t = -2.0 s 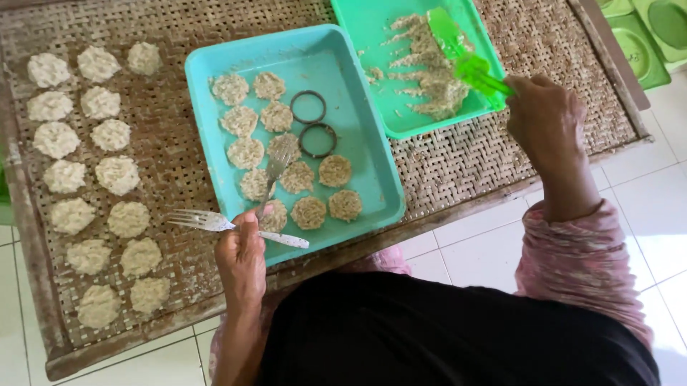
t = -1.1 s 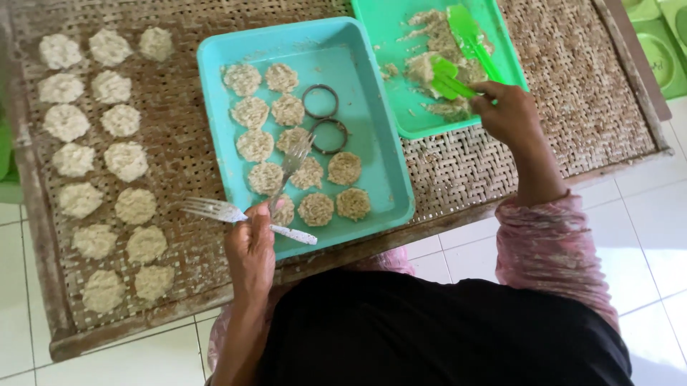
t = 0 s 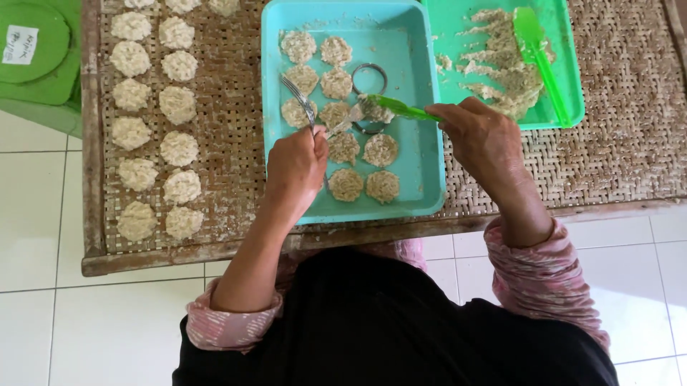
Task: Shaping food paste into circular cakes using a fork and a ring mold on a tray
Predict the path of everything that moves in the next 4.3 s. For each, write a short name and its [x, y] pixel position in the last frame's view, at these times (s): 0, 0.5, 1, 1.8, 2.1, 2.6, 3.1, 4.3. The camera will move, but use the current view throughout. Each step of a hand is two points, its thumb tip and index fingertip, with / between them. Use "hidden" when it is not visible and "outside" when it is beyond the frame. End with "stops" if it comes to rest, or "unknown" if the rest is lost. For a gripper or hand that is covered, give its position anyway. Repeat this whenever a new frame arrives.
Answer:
small green spatula with loop handle: [412, 112] [406, 103] [429, 94] [553, 106] [534, 102] [506, 79] [418, 68] [435, 58]
metal fork with paste-coated tines: [335, 130] [341, 137] [343, 129] [348, 121] [343, 122] [321, 115] [332, 71] [341, 87]
metal fork with broad handle: [312, 124] [315, 129] [321, 122] [314, 129] [310, 129] [287, 125] [298, 84] [320, 75]
dollop of beige food paste: hidden hidden hidden hidden hidden [465, 61] [379, 66] [369, 77]
left hand: [319, 134]/[323, 136] [326, 148]/[330, 158] [330, 140]/[333, 144] [327, 134]/[331, 127] [325, 136]/[329, 129] [305, 126]/[309, 119] [310, 87]/[317, 84] [327, 100]/[329, 125]
right hand: [443, 118]/[430, 110] [431, 119]/[421, 105] [453, 112]/[445, 95] [576, 108]/[581, 103] [544, 106]/[555, 104] [522, 89]/[522, 78] [439, 69]/[438, 58] [464, 64]/[460, 55]

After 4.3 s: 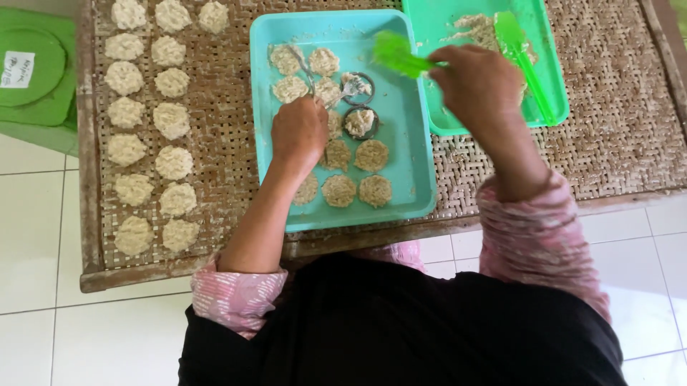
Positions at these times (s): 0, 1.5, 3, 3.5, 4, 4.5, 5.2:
small green spatula with loop handle: [414, 64] [495, 109] stops
metal fork with paste-coated tines: [331, 95] [342, 136] [330, 129] [331, 127] [331, 134] [317, 127] [315, 133]
metal fork with broad handle: [311, 86] [444, 131] [401, 111] [413, 121] [404, 121] [385, 108] [386, 112]
left hand: [319, 109]/[321, 132] [335, 150]/[341, 136] [322, 144]/[327, 138] [323, 140]/[329, 133] [323, 146]/[327, 139] [307, 138]/[310, 129] [306, 146]/[309, 137]
right hand: [442, 68]/[438, 61] [502, 146]/[493, 140] [420, 120]/[412, 120] [431, 118]/[422, 120] [420, 121]/[412, 121] [402, 111]/[395, 113] [403, 111]/[396, 114]

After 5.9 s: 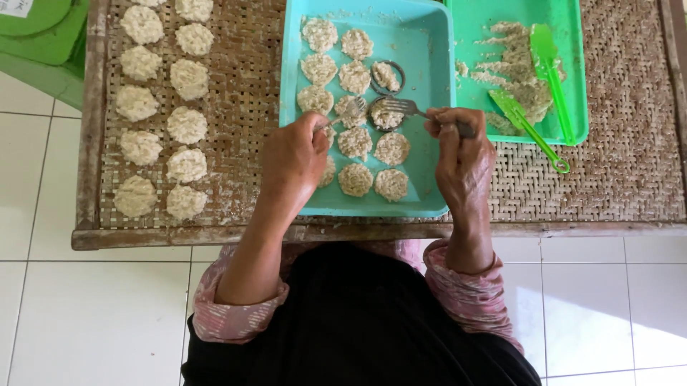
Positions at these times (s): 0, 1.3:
left hand: [321, 134]/[324, 123] [334, 140]/[333, 125]

